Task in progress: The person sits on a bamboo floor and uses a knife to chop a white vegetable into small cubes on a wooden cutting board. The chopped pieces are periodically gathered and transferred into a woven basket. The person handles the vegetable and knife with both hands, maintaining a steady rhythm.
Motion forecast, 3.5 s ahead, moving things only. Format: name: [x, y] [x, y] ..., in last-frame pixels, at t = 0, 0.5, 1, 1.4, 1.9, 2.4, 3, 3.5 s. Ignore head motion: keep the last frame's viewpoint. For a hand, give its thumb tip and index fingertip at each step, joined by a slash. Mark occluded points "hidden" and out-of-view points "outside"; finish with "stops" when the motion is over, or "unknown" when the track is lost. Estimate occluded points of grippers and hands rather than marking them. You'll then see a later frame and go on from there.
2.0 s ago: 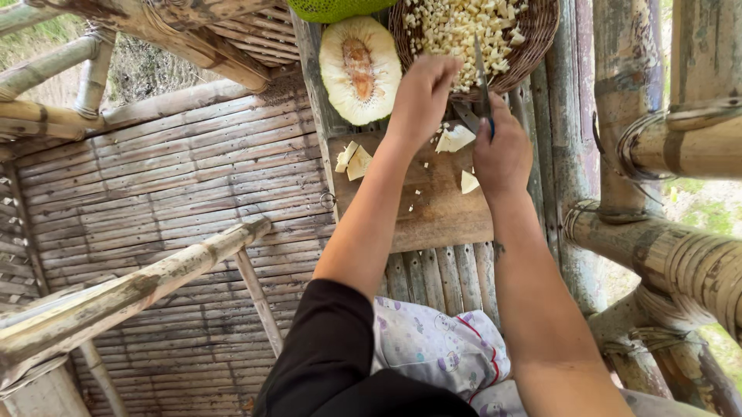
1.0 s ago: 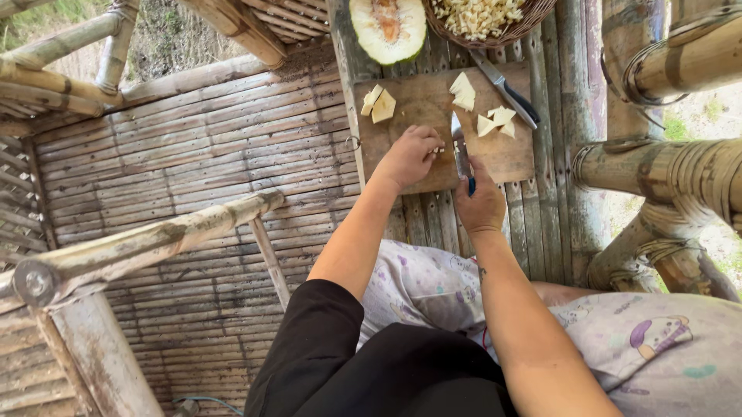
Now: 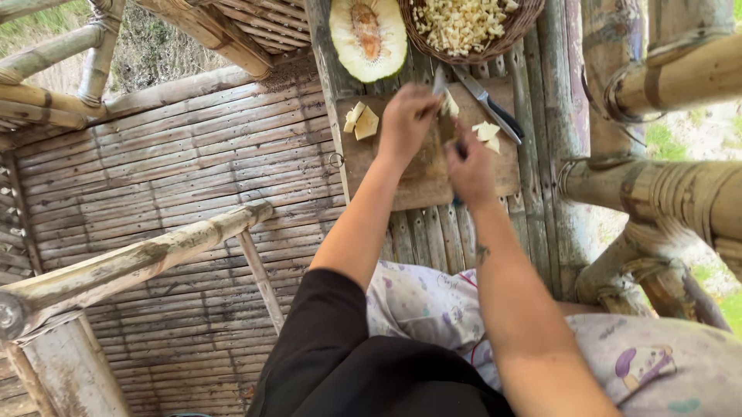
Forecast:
blue-handled knife: [450, 127] [494, 54] [501, 76] [464, 129] [427, 192] [414, 203] stops
white vegetable wedges: [449, 105] [449, 105] [457, 111] [429, 141] [417, 160] [419, 158] [420, 156] [425, 159]
left hand: [433, 110]/[437, 96] [491, 12]/outside [456, 86]/[466, 66] [433, 154]/[425, 133] [407, 190]/[398, 174] [400, 180]/[403, 174] stops
right hand: [448, 143]/[455, 114] [486, 23]/outside [492, 91]/[507, 54] [455, 149]/[469, 118] [432, 220]/[437, 184] [421, 236]/[421, 201] [427, 254]/[423, 211] [427, 248]/[422, 207]

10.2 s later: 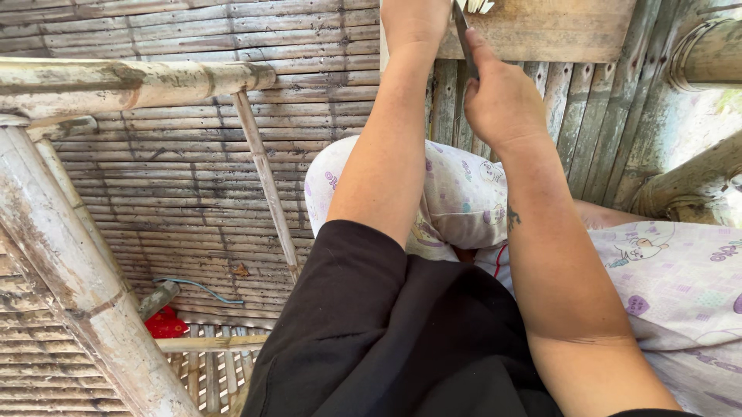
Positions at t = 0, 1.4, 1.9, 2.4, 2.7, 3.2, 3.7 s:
blue-handled knife: [465, 39] [468, 29] [458, 20] [456, 30] [462, 22] [479, 39] [471, 40]
left hand: outside outside outside/[433, 5] outside outside [450, 7]/[437, 3] outside/[435, 1]
right hand: [477, 83]/[477, 27] [475, 79]/[476, 22] [475, 78]/[467, 22] [475, 93]/[463, 35] [482, 85]/[472, 29] [487, 78]/[491, 19] [479, 82]/[480, 26]

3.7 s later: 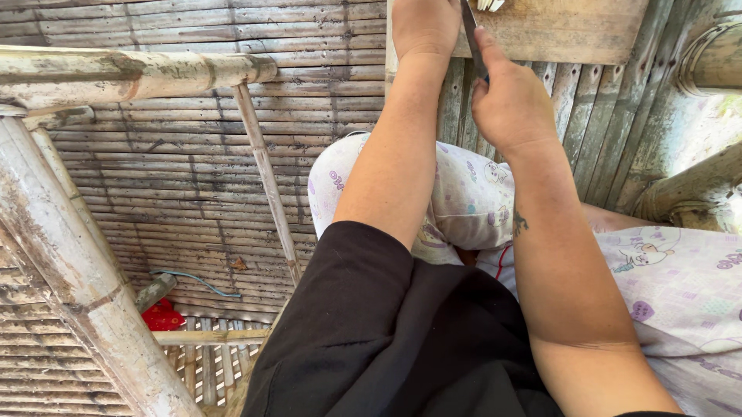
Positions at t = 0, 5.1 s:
blue-handled knife: [474, 42] [524, 45]
right hand: [482, 84]/[484, 27] [516, 60]/outside

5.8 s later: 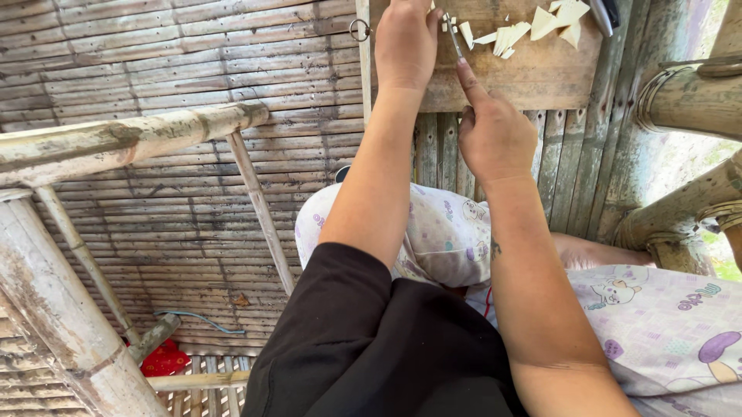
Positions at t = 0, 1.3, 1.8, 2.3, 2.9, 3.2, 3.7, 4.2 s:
blue-handled knife: [458, 52] [472, 77] [464, 93] [450, 86] [453, 97] [477, 88] [453, 82] [445, 91]
thin white vegetable slice: [466, 35] [458, 49] [447, 49] [442, 50] [447, 49] [446, 46] [444, 42] [436, 50]
left hand: [439, 9]/outside [450, 44]/[456, 39] [446, 47]/[440, 48] [437, 47]/[438, 40] [441, 43]/[438, 41] [450, 54]/[434, 51] [437, 49]/[433, 44] [422, 48]/[423, 48]
right hand: [471, 113]/[461, 62] [478, 116]/[482, 71] [472, 126]/[473, 85] [457, 133]/[460, 91] [465, 137]/[465, 97] [482, 124]/[482, 80] [464, 129]/[459, 85] [459, 139]/[451, 98]

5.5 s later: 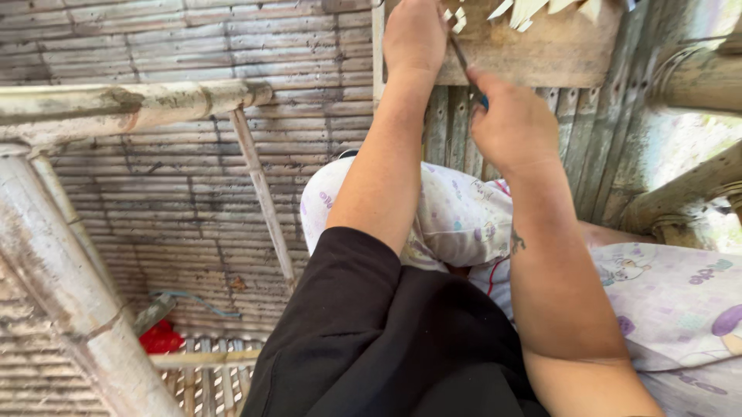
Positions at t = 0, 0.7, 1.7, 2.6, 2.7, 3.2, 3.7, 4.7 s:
blue-handled knife: [465, 65] [506, 51] [501, 44] [503, 48] [496, 54] [485, 64] [480, 64] [501, 50]
thin white vegetable slice: [500, 9] [494, 10] [488, 18] [481, 17] [479, 17] [474, 20] [480, 24] [483, 13]
left hand: [442, 15]/[437, 15] outside [487, 6]/outside [475, 17]/[478, 13] [472, 18]/[476, 15] [466, 20]/[462, 23] [463, 21]/[465, 22] [469, 27]/[467, 15]
right hand: [480, 106]/[472, 68] [506, 90]/[514, 45] [502, 84]/[504, 42] [505, 90]/[509, 44] [498, 96]/[502, 51] [488, 110]/[488, 67] [486, 107]/[485, 64] [495, 97]/[505, 53]

